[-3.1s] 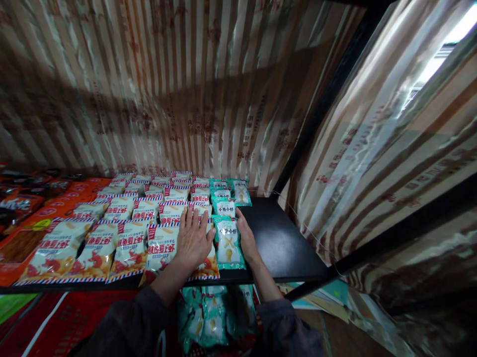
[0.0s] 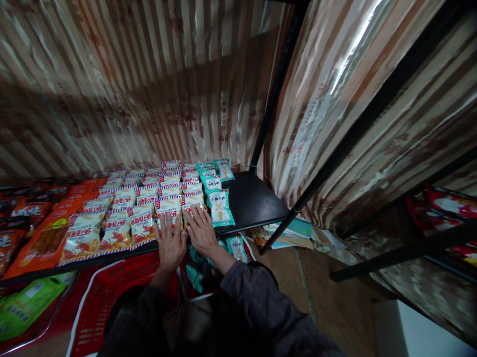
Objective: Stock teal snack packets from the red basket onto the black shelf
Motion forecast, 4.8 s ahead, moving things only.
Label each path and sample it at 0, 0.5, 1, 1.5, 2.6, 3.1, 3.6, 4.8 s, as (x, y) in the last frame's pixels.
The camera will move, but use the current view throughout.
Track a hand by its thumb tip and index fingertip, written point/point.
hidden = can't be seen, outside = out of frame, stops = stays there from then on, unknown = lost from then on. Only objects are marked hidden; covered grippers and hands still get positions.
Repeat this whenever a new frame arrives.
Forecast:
left hand: (183, 231)/(180, 215) (196, 230)/(194, 213) (215, 236)/(216, 218) (225, 231)/(223, 215) stops
right hand: (189, 228)/(186, 211) (199, 227)/(194, 213) (224, 213)/(226, 200) (227, 208)/(228, 199) (225, 208)/(226, 196) unknown

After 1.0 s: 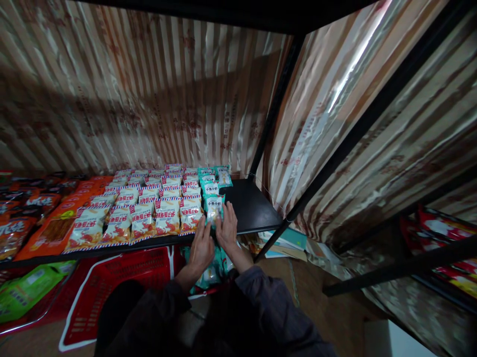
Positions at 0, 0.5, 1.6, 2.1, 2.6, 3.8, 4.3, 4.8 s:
left hand: (208, 238)/(211, 221) (218, 235)/(217, 219) stops

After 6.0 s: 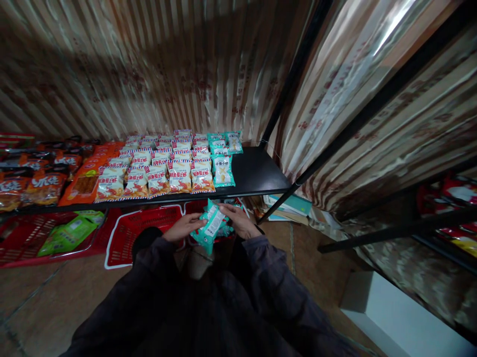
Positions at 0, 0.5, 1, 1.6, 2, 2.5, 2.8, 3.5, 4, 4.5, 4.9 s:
teal snack packet: (211, 225) (210, 204) (209, 198) (207, 194) (210, 195) (211, 196) (211, 196) (213, 195) (213, 194) (217, 196) (220, 195)
left hand: (210, 223)/(212, 220) (194, 197)/(193, 197) (190, 187)/(189, 191) (190, 182)/(187, 186) (198, 178)/(196, 179) (196, 178)/(193, 179) (202, 173)/(196, 176) (205, 173)/(201, 177) (205, 173)/(201, 177) (200, 167)/(206, 173) (213, 177)/(212, 172)
right hand: (220, 208)/(218, 207) (225, 208)/(226, 211) (222, 209)/(222, 210) (228, 203)/(228, 207) (231, 202)/(233, 205) (233, 204)/(234, 208) (231, 203)/(232, 203) (210, 217)/(216, 193) (206, 219)/(218, 193) (209, 216)/(225, 189) (235, 206)/(228, 192)

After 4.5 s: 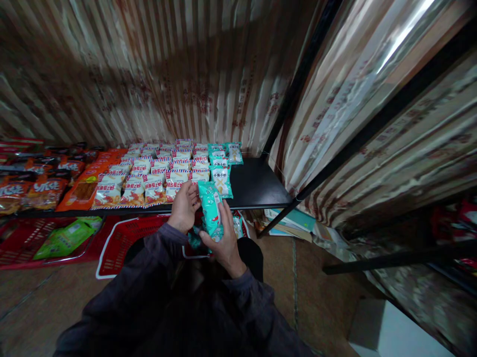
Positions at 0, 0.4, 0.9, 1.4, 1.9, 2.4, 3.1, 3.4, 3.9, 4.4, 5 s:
teal snack packet: (211, 210) (213, 210) (212, 217) (209, 221) (217, 216) (212, 209) (206, 206) (208, 208) (226, 215) (246, 205) (251, 165)
left hand: (194, 180)/(200, 186) (206, 192)/(207, 186) (207, 191)/(203, 192) (209, 192)/(206, 195) (205, 198)/(202, 198) (200, 191)/(197, 192) (199, 185)/(194, 187) (201, 182)/(196, 185) (219, 189)/(218, 192) (241, 203)/(234, 191) (253, 178)/(246, 167)
right hand: (201, 231)/(219, 204) (227, 224)/(221, 207) (240, 217)/(222, 209) (225, 217)/(215, 211) (233, 214)/(224, 208) (209, 233)/(210, 227) (223, 223)/(226, 217) (222, 225)/(223, 220) (233, 214)/(234, 203) (252, 203)/(254, 196) (256, 166)/(257, 163)

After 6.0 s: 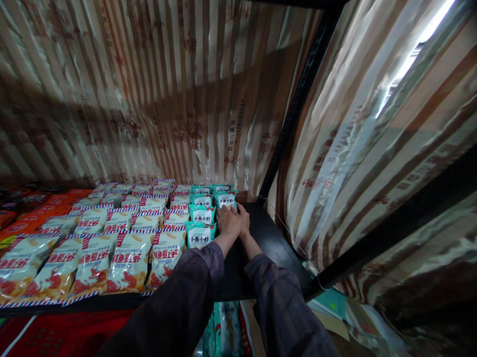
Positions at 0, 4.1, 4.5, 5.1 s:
teal snack packet: hidden hidden (221, 353) outside

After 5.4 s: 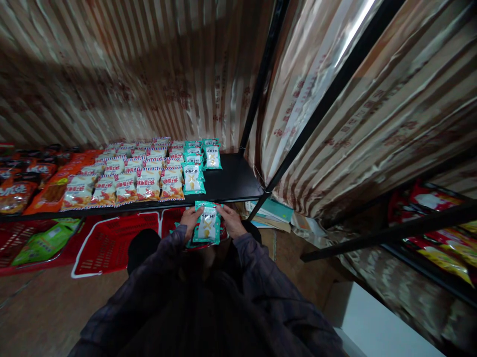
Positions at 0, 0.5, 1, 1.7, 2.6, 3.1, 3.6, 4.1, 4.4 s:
teal snack packet: (206, 223) (212, 213) (214, 206) (213, 204) (208, 188) (212, 183) (208, 173) (210, 174) (209, 185)
left hand: (205, 206)/(206, 209) (205, 195)/(204, 201) (205, 185)/(205, 190) (205, 185)/(205, 188) (202, 179)/(201, 180) (204, 187)/(203, 187) (203, 187)/(202, 185) (205, 187)/(202, 187) (200, 169)/(196, 170)
right hand: (217, 207)/(213, 209) (218, 194)/(215, 195) (220, 184)/(218, 187) (219, 181)/(217, 184) (216, 180)/(216, 180) (219, 180)/(221, 179) (220, 184)/(221, 185) (224, 189)/(226, 190) (226, 191)/(228, 193)

